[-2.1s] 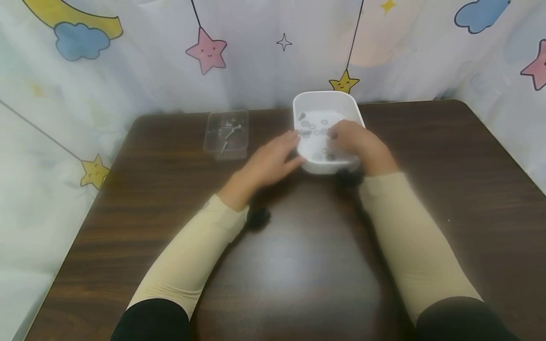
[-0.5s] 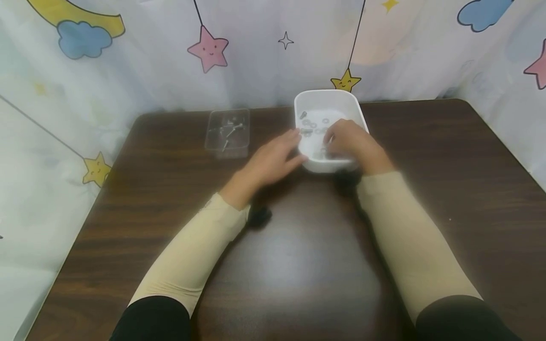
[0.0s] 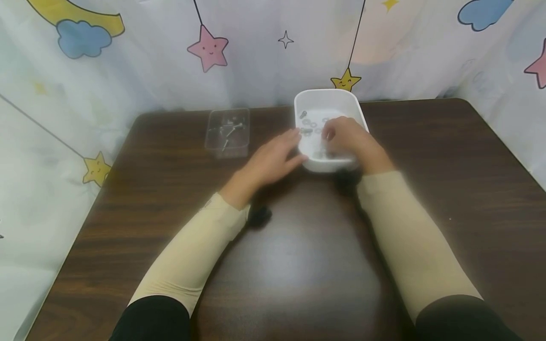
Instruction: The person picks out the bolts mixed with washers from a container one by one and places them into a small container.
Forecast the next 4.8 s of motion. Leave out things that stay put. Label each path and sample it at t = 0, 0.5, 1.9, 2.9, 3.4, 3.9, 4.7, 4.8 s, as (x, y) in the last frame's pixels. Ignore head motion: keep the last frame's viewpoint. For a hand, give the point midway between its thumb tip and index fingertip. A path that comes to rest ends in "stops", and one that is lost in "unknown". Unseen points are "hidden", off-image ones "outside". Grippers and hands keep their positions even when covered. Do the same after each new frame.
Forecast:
small silver bolt: (326, 144) (324, 134) (323, 129) (323, 130) (318, 132) stops
right hand: (330, 143) (329, 136) (322, 131) (322, 130) (320, 133) stops

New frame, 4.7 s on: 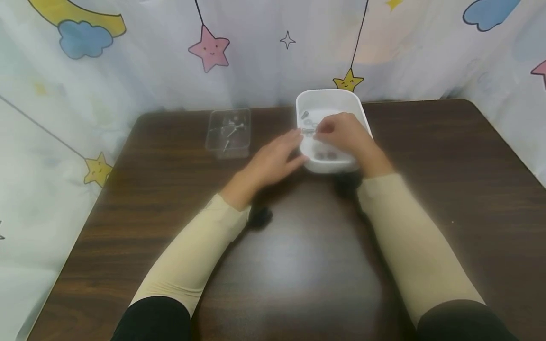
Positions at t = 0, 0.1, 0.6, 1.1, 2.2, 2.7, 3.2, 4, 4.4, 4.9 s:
small silver bolt: (317, 134) (317, 133) (317, 133) (317, 133) (316, 134) (308, 121) (268, 116) (227, 135) (228, 140) (228, 141)
right hand: (319, 133) (319, 133) (319, 134) (319, 134) (317, 135) (309, 121) (271, 114) (227, 134) (230, 140) (229, 142)

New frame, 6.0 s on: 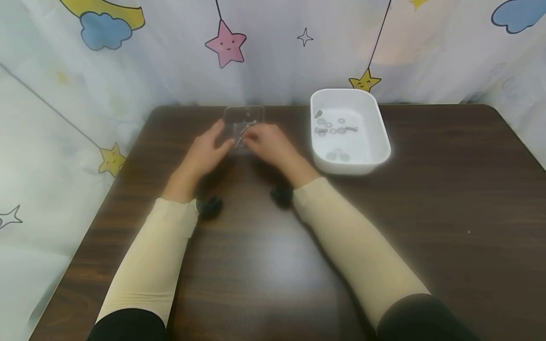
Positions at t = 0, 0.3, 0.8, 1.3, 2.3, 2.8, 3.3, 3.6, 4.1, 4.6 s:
small silver bolt: (321, 130) (321, 130) (321, 130) (321, 130) (321, 130) (321, 130) (322, 128) (324, 121) (328, 107) (329, 92)
left hand: (229, 129) (229, 129) (230, 129) (250, 116) (328, 140) (325, 140) (325, 139) (324, 140) (325, 140) (325, 135)
right hand: (244, 140) (243, 140) (245, 138) (289, 96) (333, 120) (328, 128) (327, 129) (328, 121) (331, 108) (331, 94)

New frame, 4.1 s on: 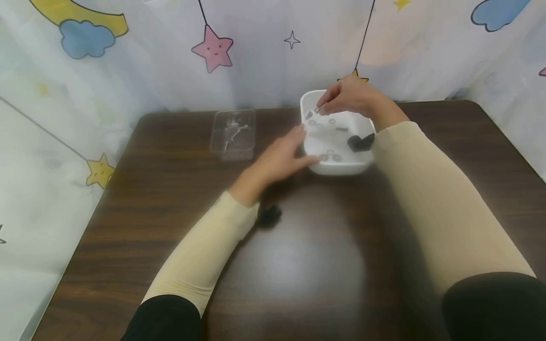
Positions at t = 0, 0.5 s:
small silver bolt: (317, 109) (318, 94)
right hand: (320, 109) (320, 95)

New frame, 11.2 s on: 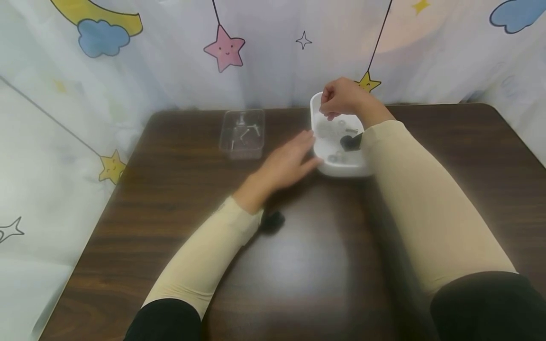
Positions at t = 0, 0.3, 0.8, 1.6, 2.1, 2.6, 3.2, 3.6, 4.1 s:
short silver bolt: (322, 109) (318, 107) (311, 103) (282, 97) (265, 97) (248, 110) (243, 130) (242, 136) (241, 138)
left hand: (321, 147) (321, 146) (316, 144) (266, 133) (239, 128) (235, 132) stops
right hand: (326, 108) (323, 108) (314, 104) (282, 99) (263, 104) (247, 111) (244, 128) (246, 135) (246, 141)

